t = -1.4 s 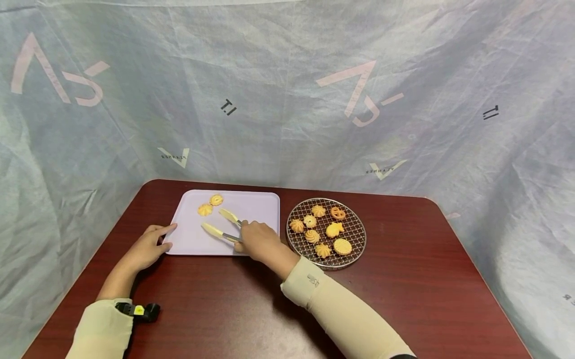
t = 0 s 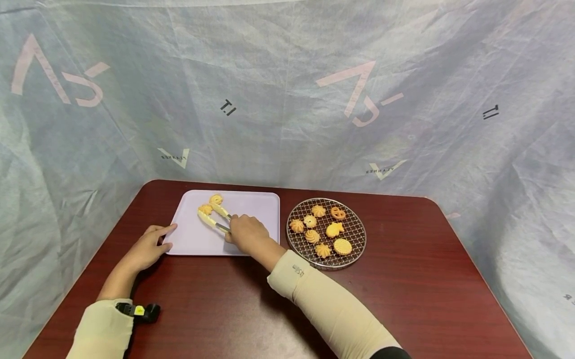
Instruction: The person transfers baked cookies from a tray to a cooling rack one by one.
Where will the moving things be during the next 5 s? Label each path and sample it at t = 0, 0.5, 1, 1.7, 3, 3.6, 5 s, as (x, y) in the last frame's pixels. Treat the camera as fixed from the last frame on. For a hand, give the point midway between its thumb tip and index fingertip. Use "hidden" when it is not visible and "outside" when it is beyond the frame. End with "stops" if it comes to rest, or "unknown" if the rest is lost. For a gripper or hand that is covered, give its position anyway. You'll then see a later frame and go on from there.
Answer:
yellow-tipped metal tongs: (224, 222) (224, 223) (228, 225) (232, 229) (245, 239) (256, 242) (302, 255)
star-shaped swirl cookie: (205, 209) (206, 210) (209, 212) (211, 215) (220, 220) (228, 221) (270, 229)
right hand: (233, 235) (235, 236) (238, 238) (242, 242) (253, 247) (264, 248) (310, 261)

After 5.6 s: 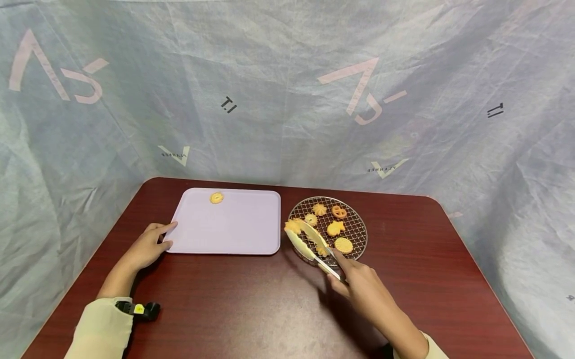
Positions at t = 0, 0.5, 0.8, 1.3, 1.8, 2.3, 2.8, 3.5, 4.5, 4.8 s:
yellow-tipped metal tongs: (324, 257) (343, 257) (356, 256) (374, 255) (383, 254) (380, 254) (379, 253) (349, 251) (290, 239) (277, 234)
star-shaped swirl cookie: (293, 226) (313, 227) (325, 225) (347, 224) (357, 226) (355, 229) stops
right hand: (331, 262) (350, 263) (364, 264) (383, 264) (389, 263) (388, 263) (388, 263) (358, 256) (298, 244) (284, 242)

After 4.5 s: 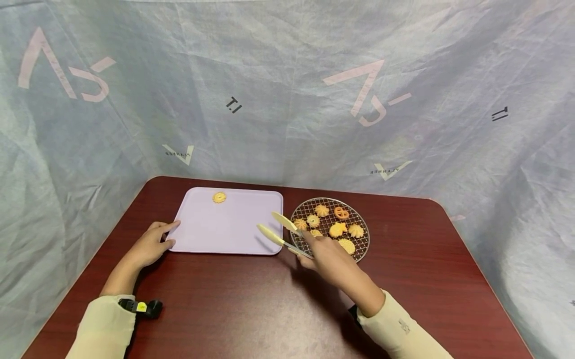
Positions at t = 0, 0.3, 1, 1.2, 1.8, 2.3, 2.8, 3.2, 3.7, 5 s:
yellow-tipped metal tongs: (293, 239) (280, 234) (251, 217) (245, 212) (235, 205) (234, 207) (236, 206) (239, 206) (248, 209) (278, 220)
ring-shaped butter cookie: (219, 197) (219, 197) (219, 197) (219, 197) (219, 197) (220, 197) (222, 196) (223, 195) (229, 194) (258, 203)
right hand: (300, 244) (287, 243) (260, 227) (254, 223) (242, 218) (241, 218) (244, 219) (247, 218) (255, 218) (285, 228)

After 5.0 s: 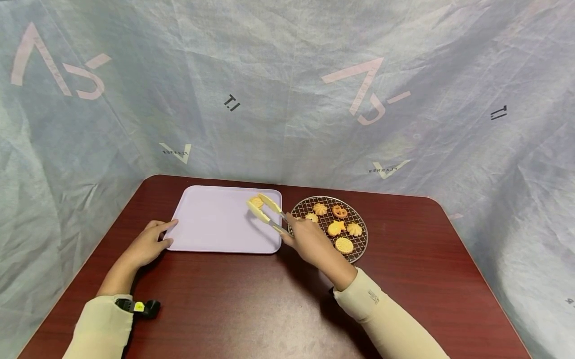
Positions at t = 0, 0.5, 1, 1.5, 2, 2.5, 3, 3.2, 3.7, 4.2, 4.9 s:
yellow-tipped metal tongs: (277, 219) (291, 224) (310, 227) (320, 236) (326, 253) (326, 257) (327, 256) (327, 256) (329, 256) (337, 254) (360, 249)
ring-shaped butter cookie: (256, 201) (270, 205) (287, 206) (298, 215) (300, 233) (301, 238) stops
right hand: (283, 227) (297, 231) (315, 230) (328, 242) (335, 259) (336, 263) (338, 262) (338, 263) (338, 263) (346, 261) (367, 253)

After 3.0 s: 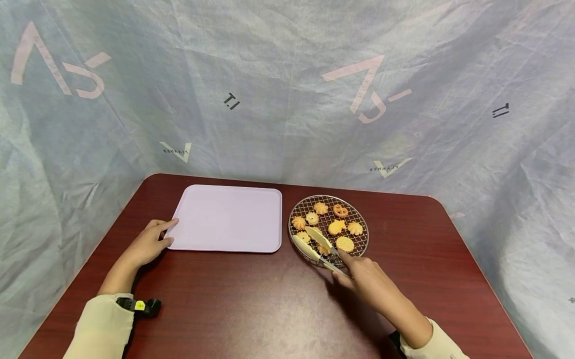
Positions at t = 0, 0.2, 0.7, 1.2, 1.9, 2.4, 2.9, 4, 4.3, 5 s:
yellow-tipped metal tongs: (328, 255) (328, 255) (330, 255) (337, 253) (361, 248) (380, 240) (393, 235) (388, 227) stops
right hand: (338, 261) (338, 262) (339, 262) (347, 260) (367, 252) (387, 247) (400, 239) (395, 231) stops

